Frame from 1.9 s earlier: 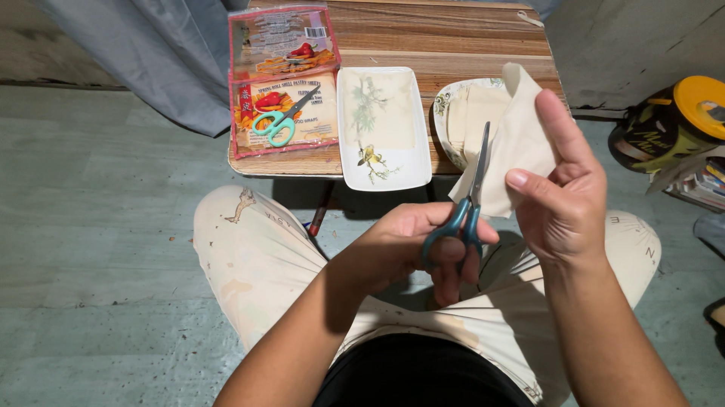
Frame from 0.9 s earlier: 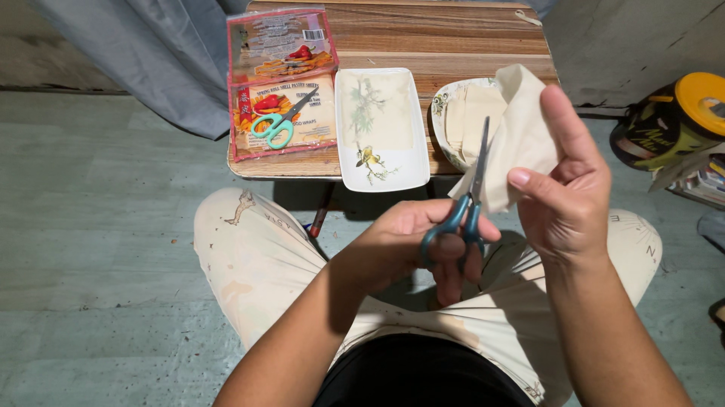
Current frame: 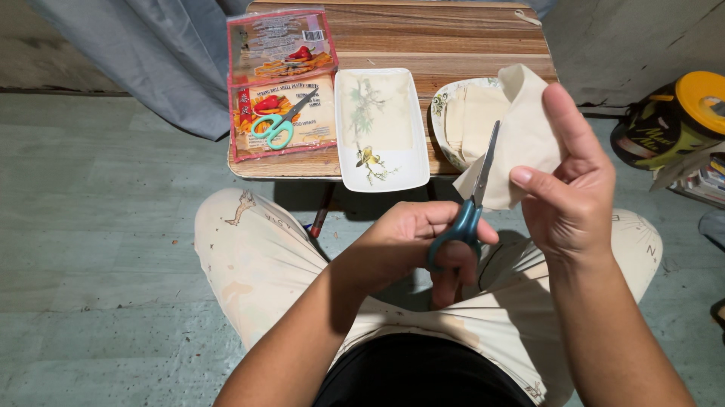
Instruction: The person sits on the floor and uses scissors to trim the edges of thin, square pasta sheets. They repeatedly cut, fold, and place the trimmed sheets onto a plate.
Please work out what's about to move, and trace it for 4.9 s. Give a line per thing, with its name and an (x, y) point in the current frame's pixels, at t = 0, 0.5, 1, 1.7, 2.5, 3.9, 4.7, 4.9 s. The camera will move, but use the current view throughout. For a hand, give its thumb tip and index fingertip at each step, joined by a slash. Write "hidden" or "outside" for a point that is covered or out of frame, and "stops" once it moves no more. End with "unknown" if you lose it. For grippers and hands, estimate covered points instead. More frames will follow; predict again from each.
folded thin pastry sheet: (522, 140) (523, 140) (524, 140) (534, 139) (531, 141) (532, 139) (537, 137) (530, 141)
left hand: (466, 255)/(485, 241) (455, 247)/(482, 238) (456, 249)/(481, 239) (449, 251)/(489, 251) (454, 242)/(492, 243) (455, 242)/(490, 234) (459, 248)/(492, 249) (458, 247)/(491, 248)
right hand: (517, 172)/(551, 92) (518, 171)/(552, 92) (519, 172)/(553, 93) (534, 177)/(564, 93) (527, 185)/(556, 99) (527, 185)/(565, 99) (530, 183)/(568, 95) (524, 188)/(560, 98)

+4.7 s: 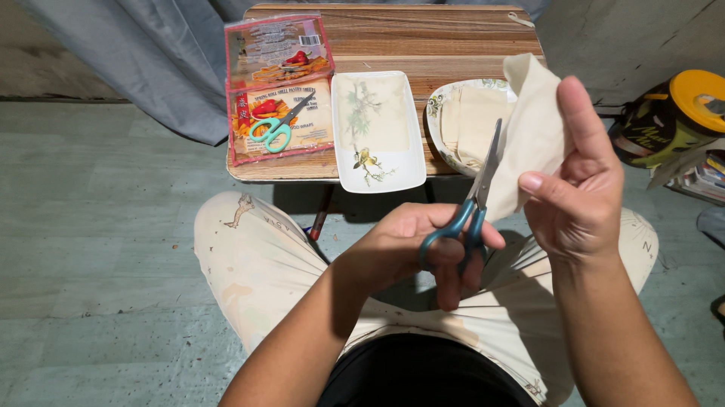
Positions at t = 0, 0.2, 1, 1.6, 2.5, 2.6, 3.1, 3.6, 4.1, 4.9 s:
dark teal-handled scissors: (475, 200) (474, 198) (465, 185) (469, 187) (467, 189) (466, 188) (468, 188) (478, 191) (483, 195) (481, 187)
folded thin pastry sheet: (531, 136) (525, 140) (510, 144) (512, 144) (506, 150) (507, 150) (508, 150) (520, 147) (531, 143) (528, 137)
left hand: (453, 247)/(487, 247) (453, 246)/(487, 247) (442, 232)/(483, 223) (449, 236)/(484, 227) (455, 237)/(482, 222) (456, 237)/(481, 223) (456, 236)/(485, 223) (457, 240)/(497, 229) (464, 248)/(500, 237) (461, 243)/(499, 229)
right hand: (524, 182)/(562, 94) (519, 186)/(553, 97) (508, 193)/(538, 101) (510, 193)/(541, 102) (503, 194)/(529, 104) (506, 190)/(529, 106) (513, 175)/(535, 109) (519, 179)/(544, 103) (522, 180)/(555, 96) (523, 185)/(557, 91)

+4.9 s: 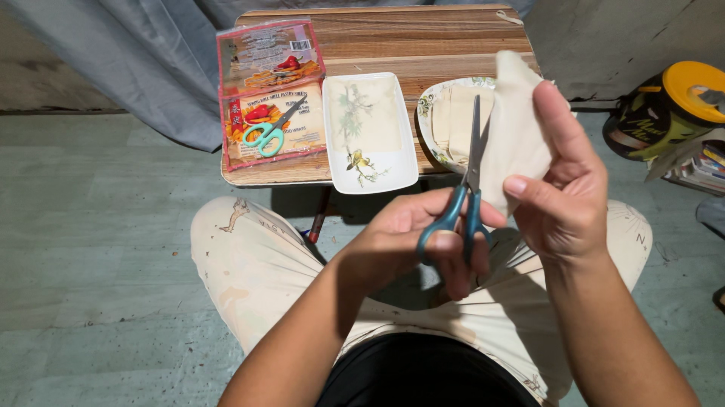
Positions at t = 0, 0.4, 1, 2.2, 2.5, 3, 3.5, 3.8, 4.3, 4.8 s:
dark teal-handled scissors: (469, 187) (473, 192) (476, 189) (473, 181) (471, 178) (480, 178) (490, 181) (488, 174) (478, 165) (474, 156)
folded thin pastry sheet: (517, 136) (520, 141) (516, 151) (512, 150) (512, 153) (521, 154) (531, 155) (526, 159) (520, 163) (513, 167)
left hand: (450, 242)/(490, 227) (450, 244)/(493, 234) (457, 245)/(495, 229) (458, 235)/(494, 214) (462, 235)/(493, 214) (468, 233)/(501, 211) (483, 238)/(508, 218) (479, 233)/(511, 211) (470, 226)/(500, 203) (461, 218)/(496, 194)
right hand: (513, 184)/(543, 89) (519, 183)/(541, 92) (523, 189)/(533, 93) (516, 195)/(535, 103) (516, 198)/(532, 101) (527, 199)/(540, 104) (533, 203)/(549, 104) (531, 210)/(542, 108) (526, 217)/(534, 115) (520, 221)/(528, 124)

